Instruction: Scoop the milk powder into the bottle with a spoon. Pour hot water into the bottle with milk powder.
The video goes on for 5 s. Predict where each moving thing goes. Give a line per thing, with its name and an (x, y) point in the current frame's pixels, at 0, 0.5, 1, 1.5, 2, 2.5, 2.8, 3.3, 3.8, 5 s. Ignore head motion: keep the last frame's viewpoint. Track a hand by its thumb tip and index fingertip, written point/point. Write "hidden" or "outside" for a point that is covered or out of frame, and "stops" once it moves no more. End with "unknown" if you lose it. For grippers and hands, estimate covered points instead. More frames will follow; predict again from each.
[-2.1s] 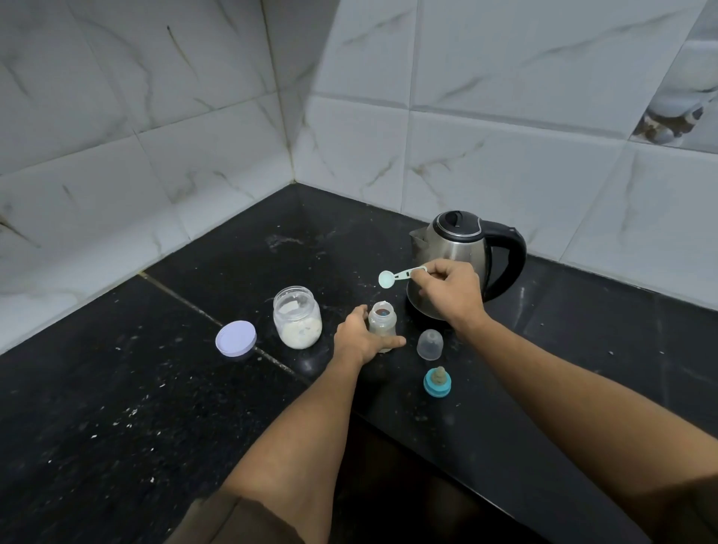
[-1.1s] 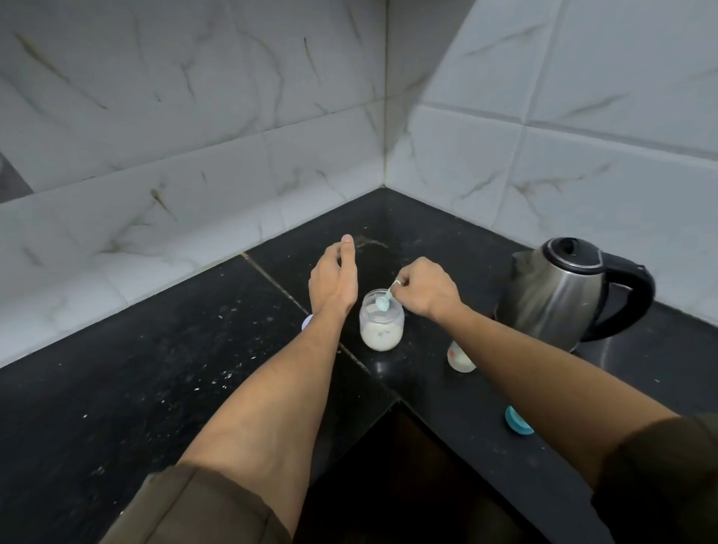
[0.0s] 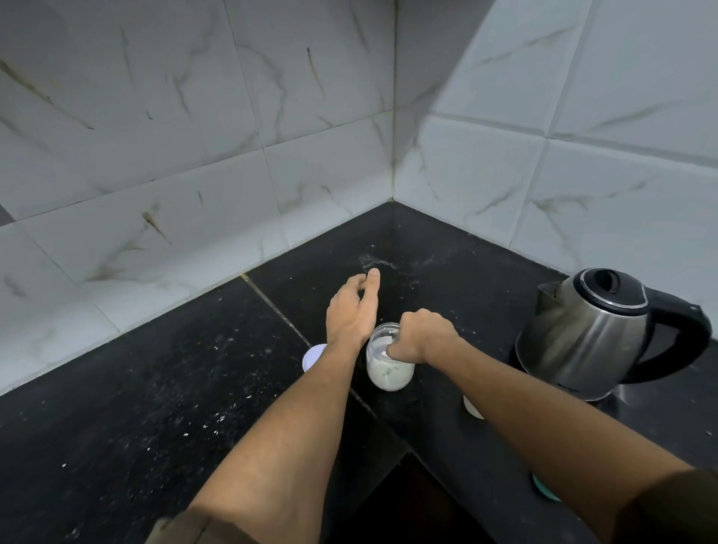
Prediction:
clear baby bottle: (473, 406) (473, 406) (473, 406) (473, 406) (473, 406) (486, 389) (494, 359) (490, 318) (486, 313) (494, 324)
steel electric kettle: (590, 334) (590, 334) (590, 334) (590, 334) (609, 352) (607, 359) (616, 370) (623, 342) (620, 329) (625, 333)
left hand: (374, 270)/(370, 277) (429, 263)/(429, 266) (538, 278)/(536, 278) (554, 321)/(509, 304) (534, 384)/(480, 339) (506, 409)/(483, 380) (514, 374)/(494, 341) (508, 333)/(489, 303) (501, 328)/(489, 304) (505, 341)/(493, 313)
right hand: (394, 346)/(408, 343) (437, 312)/(442, 324) (582, 286)/(566, 286) (648, 330)/(674, 304) (662, 324)/(684, 324) (690, 319)/(672, 350) (700, 323)/(686, 369) (671, 260)/(689, 299) (639, 235)/(667, 266) (610, 232)/(641, 259)

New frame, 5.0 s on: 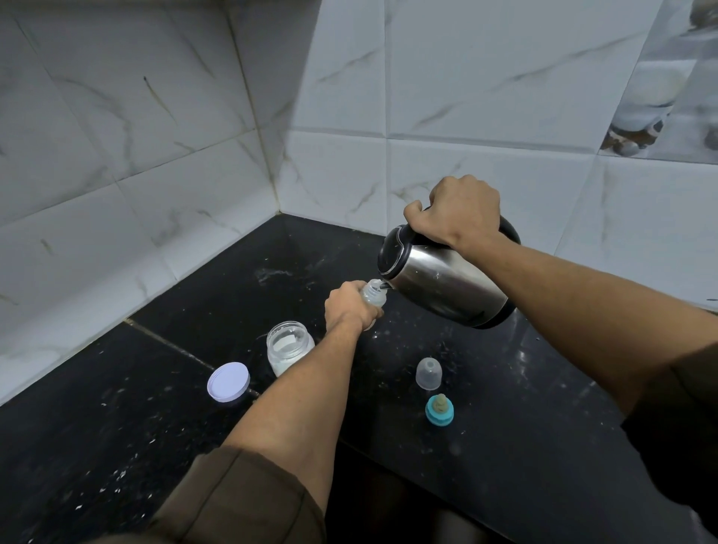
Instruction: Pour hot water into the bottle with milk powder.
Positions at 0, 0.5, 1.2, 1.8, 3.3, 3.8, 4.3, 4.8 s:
steel electric kettle: (445, 277) (453, 278) (458, 281) (458, 282) stops
left hand: (383, 311)/(371, 291) (389, 313)/(377, 294) (392, 317)/(379, 298) stops
right hand: (420, 205)/(444, 220) (429, 204)/(454, 220) (431, 206)/(457, 222) (431, 208)/(457, 224) stops

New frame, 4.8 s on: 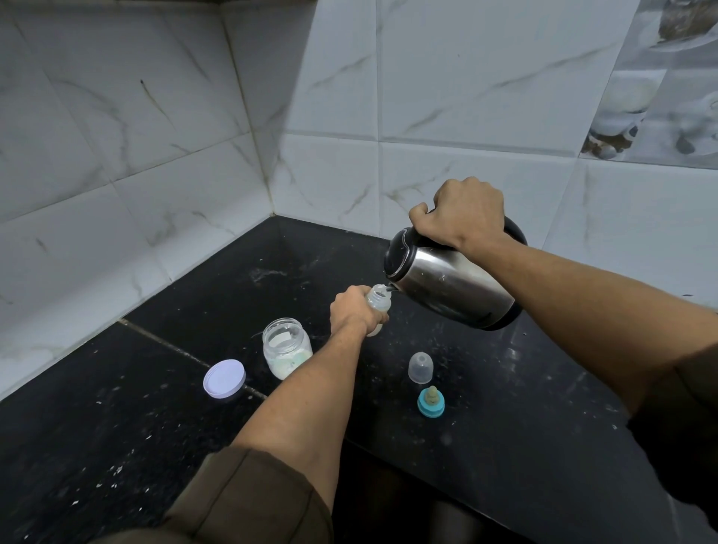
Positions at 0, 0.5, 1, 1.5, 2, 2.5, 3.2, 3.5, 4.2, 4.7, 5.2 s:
left hand: (388, 317)/(373, 297) (389, 318)/(373, 297) (391, 316)/(376, 298) (390, 316)/(374, 297) (391, 316)/(377, 298) (392, 316)/(376, 297) (395, 315)/(381, 297) (396, 315)/(382, 296) (396, 314)/(381, 296) (398, 315)/(383, 297) (400, 301)/(381, 289)
right hand: (426, 207)/(451, 223) (429, 206)/(454, 222) (428, 206)/(451, 221) (427, 206)/(451, 222) (427, 207)/(452, 223) (428, 208)/(453, 224) (431, 204)/(456, 222) (432, 203)/(458, 220) (432, 204)/(457, 221) (435, 204)/(460, 222) (477, 207)/(493, 227)

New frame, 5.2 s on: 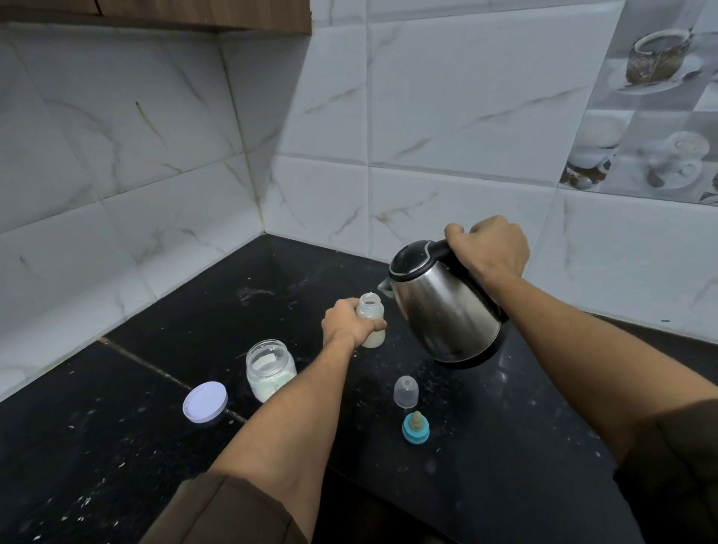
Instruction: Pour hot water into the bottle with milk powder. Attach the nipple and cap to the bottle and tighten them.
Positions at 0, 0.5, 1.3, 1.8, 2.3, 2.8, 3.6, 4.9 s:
clear baby bottle: (371, 320) (381, 319) (385, 326) (376, 337) (360, 373) (359, 385) (359, 388) (359, 392)
steel electric kettle: (444, 302) (448, 311) (453, 322) (444, 323) stops
nipple with teal ring: (415, 427) (415, 427) (415, 427) (415, 427) (415, 427) (412, 428) (356, 359) (355, 365)
left hand: (385, 324)/(367, 311) (394, 322)/(376, 312) (398, 330)/(379, 316) (387, 344)/(369, 329) (374, 378)/(359, 366) (372, 394)/(359, 375) (368, 397)/(358, 383) (367, 397)/(356, 386)
right hand: (460, 233)/(475, 254) (489, 259)/(500, 282) (503, 279)/(509, 297) (440, 270)/(446, 264) (409, 406)/(414, 391) (416, 442)/(423, 412) (359, 368)/(362, 355) (349, 376)/(358, 354)

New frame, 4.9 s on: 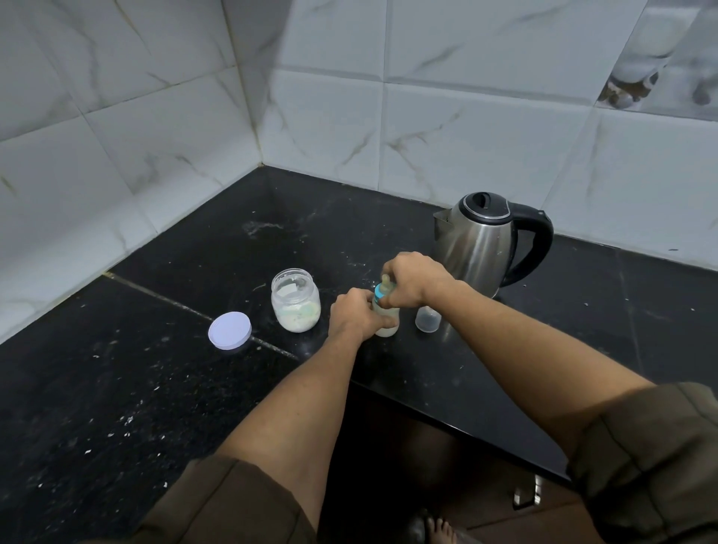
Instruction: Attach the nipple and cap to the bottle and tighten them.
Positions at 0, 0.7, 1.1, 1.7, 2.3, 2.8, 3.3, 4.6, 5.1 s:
right hand: (378, 302)/(385, 282) (367, 297)/(397, 282) (374, 295)/(400, 289) (374, 296)/(400, 290) (371, 294)/(405, 290) (377, 298)/(398, 290) (374, 301)/(396, 287) (379, 300)/(395, 288) (409, 292)/(411, 268)

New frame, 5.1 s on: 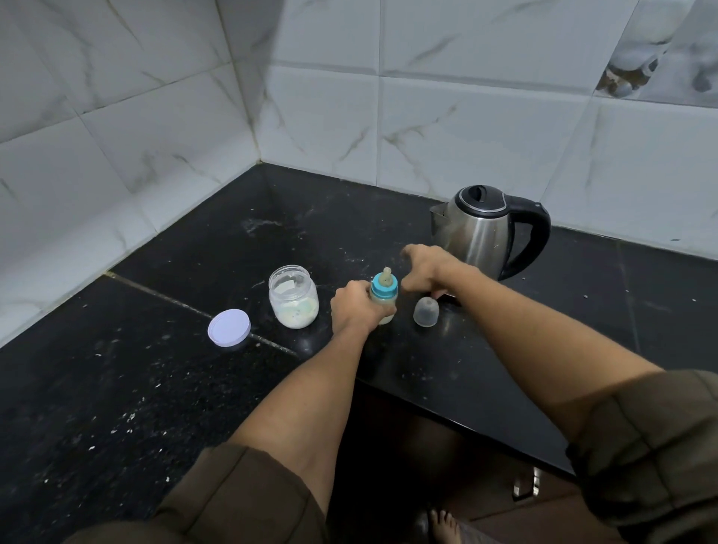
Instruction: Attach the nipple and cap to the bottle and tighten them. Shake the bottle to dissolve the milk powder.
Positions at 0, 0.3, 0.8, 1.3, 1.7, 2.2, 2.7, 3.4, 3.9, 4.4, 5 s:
clear baby bottle: (384, 306) (385, 305) (385, 306) (385, 307) (386, 307) (386, 308) (384, 308) (390, 219) (378, 142) (377, 130) (347, 162)
nipple with teal ring: (385, 283) (386, 281) (385, 282) (385, 283) (385, 286) (385, 287) (383, 285) (404, 182) (415, 116) (418, 111) (375, 123)
clear dome bottle cap: (426, 312) (426, 313) (420, 300) (386, 260) (384, 276) (383, 277) (384, 273) (412, 165) (432, 108) (435, 106) (390, 108)
left hand: (395, 308)/(379, 301) (397, 305)/(379, 295) (399, 313)/(372, 291) (397, 306)/(378, 289) (397, 305)/(379, 292) (396, 306)/(380, 292) (398, 301)/(380, 295) (360, 201)/(365, 219) (335, 240)/(336, 231) (343, 234)/(343, 225) (348, 235)/(345, 229)
right hand: (406, 287)/(408, 263) (428, 304)/(428, 286) (419, 291)/(421, 276) (383, 258)/(383, 250) (386, 276)/(381, 261) (383, 283)/(383, 264) (390, 286)/(376, 254) (386, 194)/(422, 140) (393, 118)/(419, 107) (386, 112)/(403, 109) (360, 136)/(373, 116)

